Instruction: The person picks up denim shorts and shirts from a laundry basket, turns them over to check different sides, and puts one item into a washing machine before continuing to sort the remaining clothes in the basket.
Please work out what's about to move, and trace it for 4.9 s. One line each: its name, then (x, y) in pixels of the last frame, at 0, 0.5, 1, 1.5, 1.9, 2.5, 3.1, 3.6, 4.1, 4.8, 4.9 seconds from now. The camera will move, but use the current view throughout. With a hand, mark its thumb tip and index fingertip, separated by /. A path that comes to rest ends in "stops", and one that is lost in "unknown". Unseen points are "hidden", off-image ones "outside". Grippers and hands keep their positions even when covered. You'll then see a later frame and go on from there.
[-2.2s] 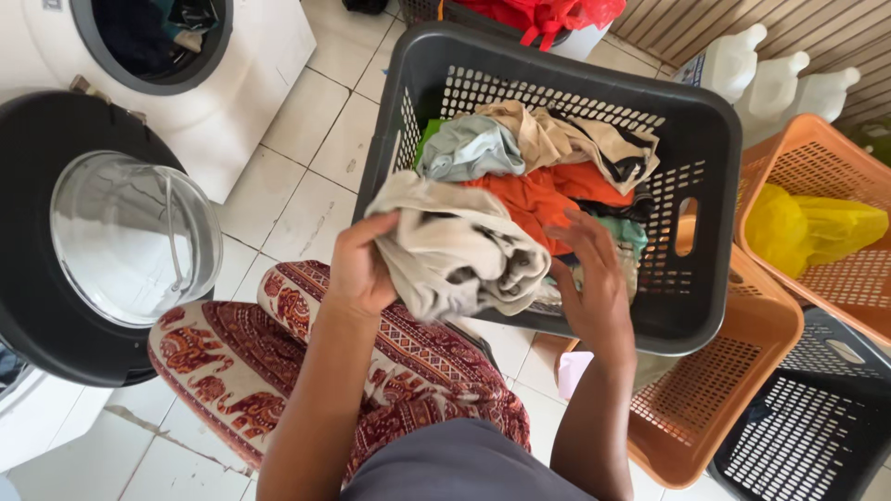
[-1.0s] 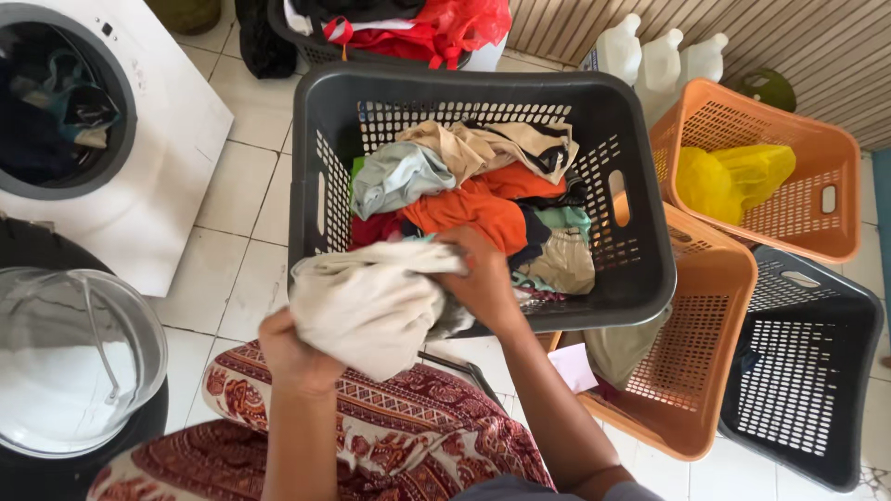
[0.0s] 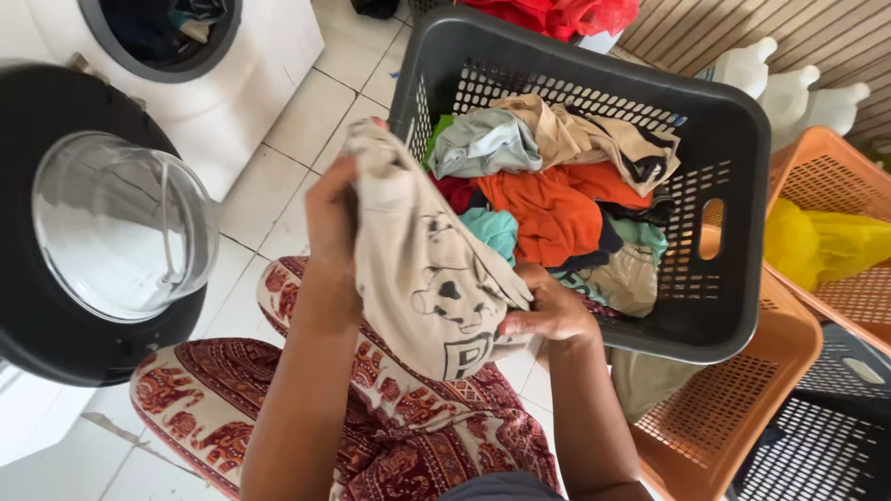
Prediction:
beige printed shirt: (429, 267) (517, 236) (449, 246) (467, 241) (523, 201) (412, 179) (498, 231) (463, 229) (443, 203) (510, 198) (523, 200)
left hand: (363, 158)/(377, 128) (467, 219)/(439, 178) (386, 191)/(406, 185) (408, 182)/(410, 174) (506, 267)/(490, 216) (363, 116)/(399, 97) (382, 153)/(324, 124) (423, 181)/(422, 192) (400, 135)/(402, 165) (505, 244)/(466, 155) (479, 222)/(471, 174)
right hand: (510, 327)/(486, 295) (572, 248)/(531, 187) (552, 205)/(580, 174) (554, 208)/(546, 214) (599, 177)/(579, 179) (488, 230)/(494, 219) (567, 200)/(562, 175) (504, 211)/(549, 178) (486, 241)/(499, 214) (498, 208)/(528, 189) (521, 187)/(565, 181)

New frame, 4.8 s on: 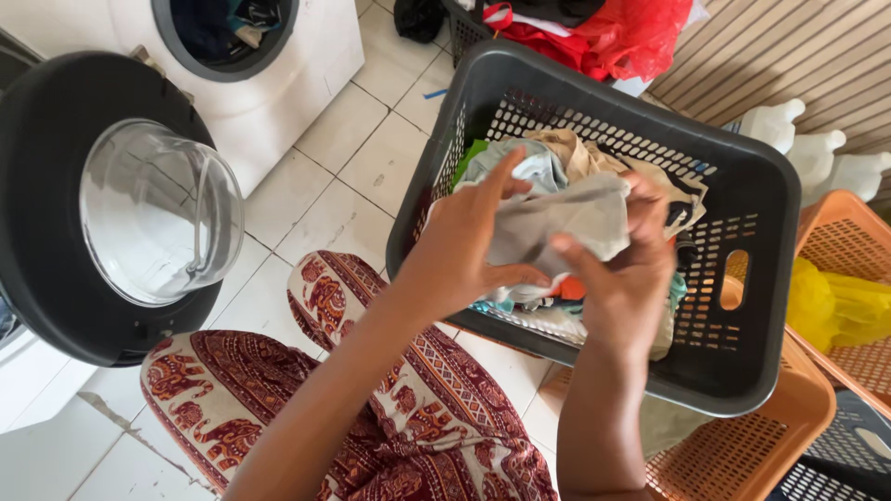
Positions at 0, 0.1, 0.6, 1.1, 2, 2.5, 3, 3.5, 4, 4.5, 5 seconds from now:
beige printed shirt: (560, 230) (568, 233) (500, 191) (581, 171) (536, 239) (468, 240) (500, 193) (242, 115) (362, 284) (191, 256) (219, 130)
left hand: (547, 272)/(522, 182) (520, 247)/(520, 201) (494, 122)/(485, 146) (536, 261)/(510, 240) (521, 263)/(495, 211) (405, 198)/(418, 186) (457, 215)/(478, 186) (353, 147)/(295, 69) (468, 324)/(435, 220) (348, 221)/(359, 166) (284, 169)/(236, 136)
right hand: (548, 237)/(580, 223) (576, 221)/(619, 222) (538, 262)/(573, 222) (603, 213)/(605, 201) (566, 239)/(575, 254) (522, 271)/(555, 227) (612, 209)/(616, 171) (532, 284)/(566, 201) (516, 284)/(536, 220) (368, 345)/(470, 160) (383, 198)/(378, 137)

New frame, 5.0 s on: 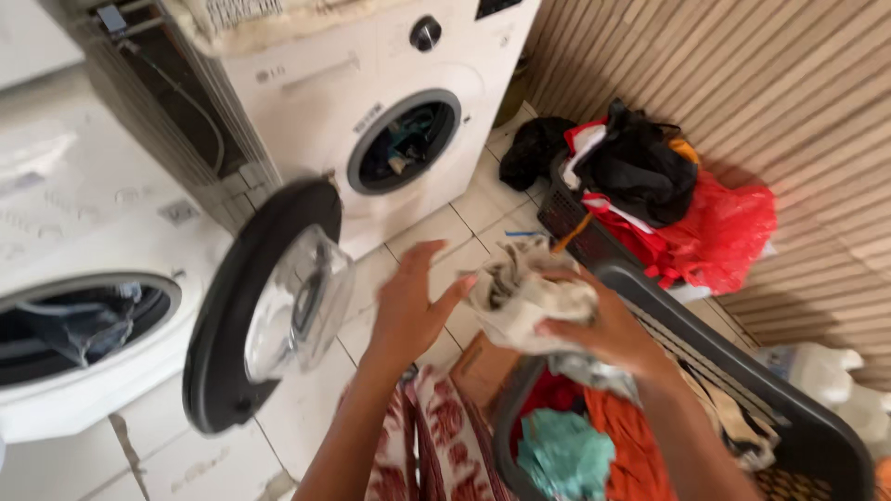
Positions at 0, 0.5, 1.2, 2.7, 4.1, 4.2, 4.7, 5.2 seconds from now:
beige printed shirt: (529, 299) (483, 117) hidden (517, 99) stops
orange shorts: (624, 445) (624, 445) (624, 445) (767, 427) (839, 368) (828, 366) (729, 381) outside
left hand: (477, 284)/(442, 241) (485, 281)/(462, 239) (490, 259)/(462, 213) (630, 356)/(655, 349) (766, 339)/(742, 287) (775, 352)/(757, 308) (730, 325)/(731, 271) (765, 214)/(839, 187)
right hand: (539, 329)/(542, 276) (511, 157)/(526, 137) (545, 240)/(543, 210) (841, 491)/(890, 481) (839, 388)/(829, 344) (814, 372)/(807, 328) (813, 389)/(818, 329) outside

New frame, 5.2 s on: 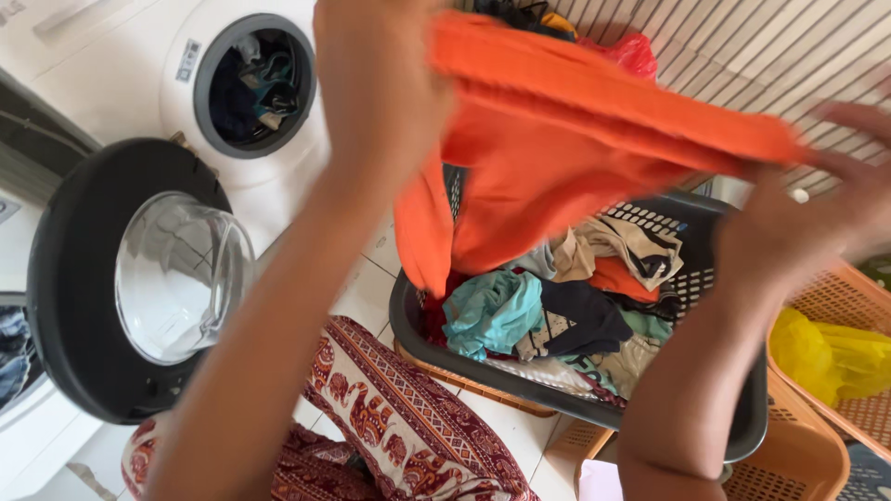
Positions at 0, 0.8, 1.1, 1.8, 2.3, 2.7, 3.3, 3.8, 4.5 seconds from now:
orange shorts: (557, 146) (503, 282) (505, 303) (458, 255) (452, 251) (452, 266) (478, 281) (473, 254) (501, 227)
left hand: (440, 61)/(460, 6) (493, 258)/(499, 245) (487, 287)/(489, 263) (444, 245)/(461, 225) (432, 265)/(471, 221) (463, 299)/(445, 212) (447, 261)/(471, 246) (482, 263)/(468, 228) (496, 269)/(453, 190)
right hand: (744, 169)/(797, 137) (517, 313)/(534, 268) (570, 279)/(558, 256) (484, 299)/(516, 267) (479, 286)/(490, 262) (486, 284)/(491, 278) (547, 272)/(556, 277) (511, 278)/(517, 244) (518, 241)/(564, 213)

